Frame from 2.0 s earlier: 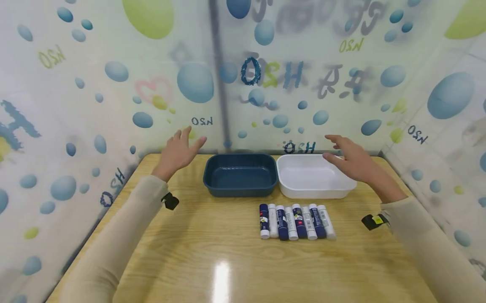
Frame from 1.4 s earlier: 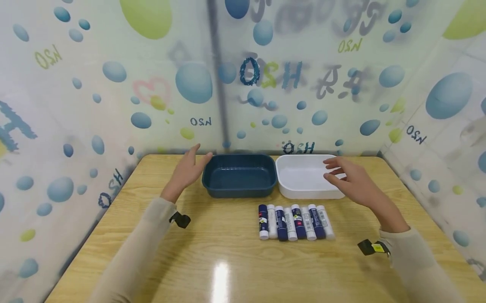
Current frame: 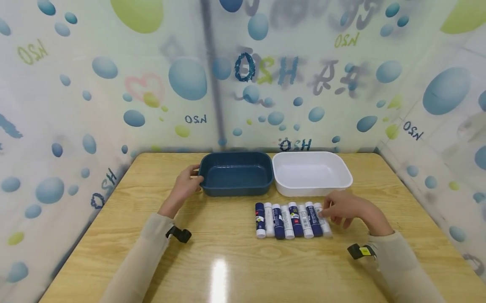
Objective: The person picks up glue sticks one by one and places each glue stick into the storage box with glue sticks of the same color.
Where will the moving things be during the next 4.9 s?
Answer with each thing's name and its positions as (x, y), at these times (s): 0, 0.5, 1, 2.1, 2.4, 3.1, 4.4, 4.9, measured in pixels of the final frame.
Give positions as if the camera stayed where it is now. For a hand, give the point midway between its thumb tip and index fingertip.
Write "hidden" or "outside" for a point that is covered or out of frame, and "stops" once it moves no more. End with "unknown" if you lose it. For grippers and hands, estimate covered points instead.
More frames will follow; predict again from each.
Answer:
white glue stick: (323, 221) (323, 221) (327, 219) (332, 210) (332, 205) (333, 193) (335, 167) (336, 169)
right hand: (319, 217) (319, 218) (321, 218) (326, 210) (326, 206) (324, 187) (326, 162) (325, 167)

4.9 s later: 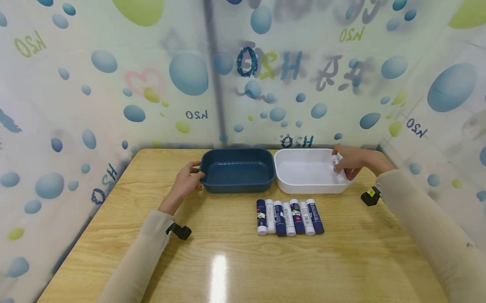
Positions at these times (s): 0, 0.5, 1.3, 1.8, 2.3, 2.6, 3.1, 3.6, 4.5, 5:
white glue stick: (339, 167) (333, 174) stops
right hand: (328, 164) (324, 175) (326, 176) (342, 169) (336, 168) (333, 167) (329, 166) (331, 171) (319, 180) (309, 204)

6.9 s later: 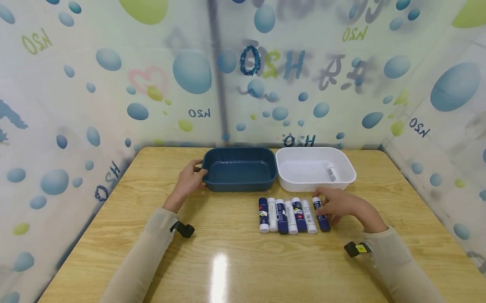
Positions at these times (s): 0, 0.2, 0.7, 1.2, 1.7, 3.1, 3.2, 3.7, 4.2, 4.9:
dark blue glue stick: (321, 215) (321, 215) (322, 214) (322, 215) (324, 215) (312, 205) (309, 203) (297, 188) (289, 180) (278, 164)
right hand: (311, 207) (310, 207) (309, 207) (309, 208) (310, 210) (299, 198) (296, 196) (285, 182) (278, 173) (267, 156)

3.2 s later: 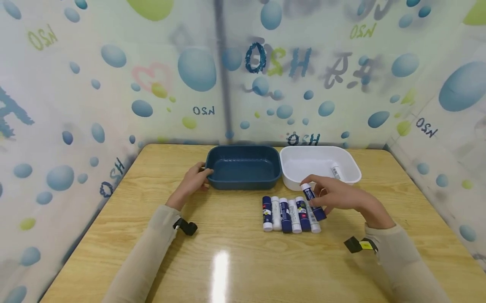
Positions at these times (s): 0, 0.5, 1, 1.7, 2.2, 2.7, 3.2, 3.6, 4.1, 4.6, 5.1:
dark blue glue stick: (314, 203) (302, 188) (294, 179) (283, 163) (273, 156) (266, 161) (265, 166) (262, 169) (264, 170) stops
right hand: (300, 195) (290, 181) (282, 172) (271, 155) (263, 150) (257, 155) (257, 164) (255, 168) (257, 166) stops

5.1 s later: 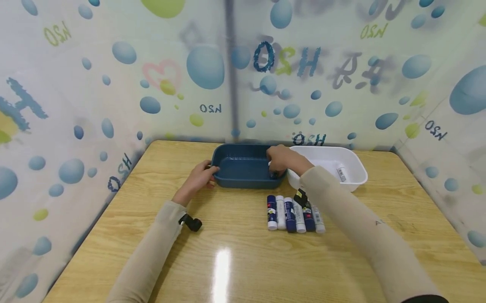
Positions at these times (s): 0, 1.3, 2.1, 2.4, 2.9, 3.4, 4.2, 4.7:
white glue stick: (318, 220) (318, 220) (318, 220) (318, 220) (318, 220) (321, 217) (329, 216) (335, 215)
right hand: (265, 165) (309, 194) (311, 204) (311, 206) (310, 208) (310, 209) (314, 208) (320, 211)

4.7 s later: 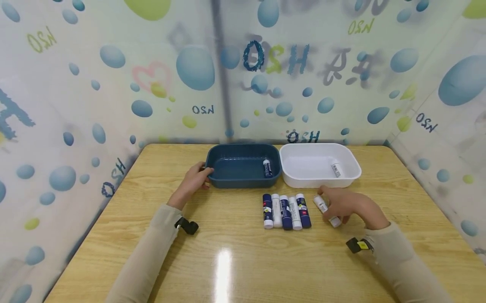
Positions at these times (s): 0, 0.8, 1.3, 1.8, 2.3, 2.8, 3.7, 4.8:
white glue stick: (327, 211) (328, 200) (325, 195) (324, 180) (334, 163) (340, 152) (334, 140) (330, 165)
right hand: (315, 207) (323, 198) (320, 191) (321, 173) (336, 154) (342, 143) (326, 130) (322, 159)

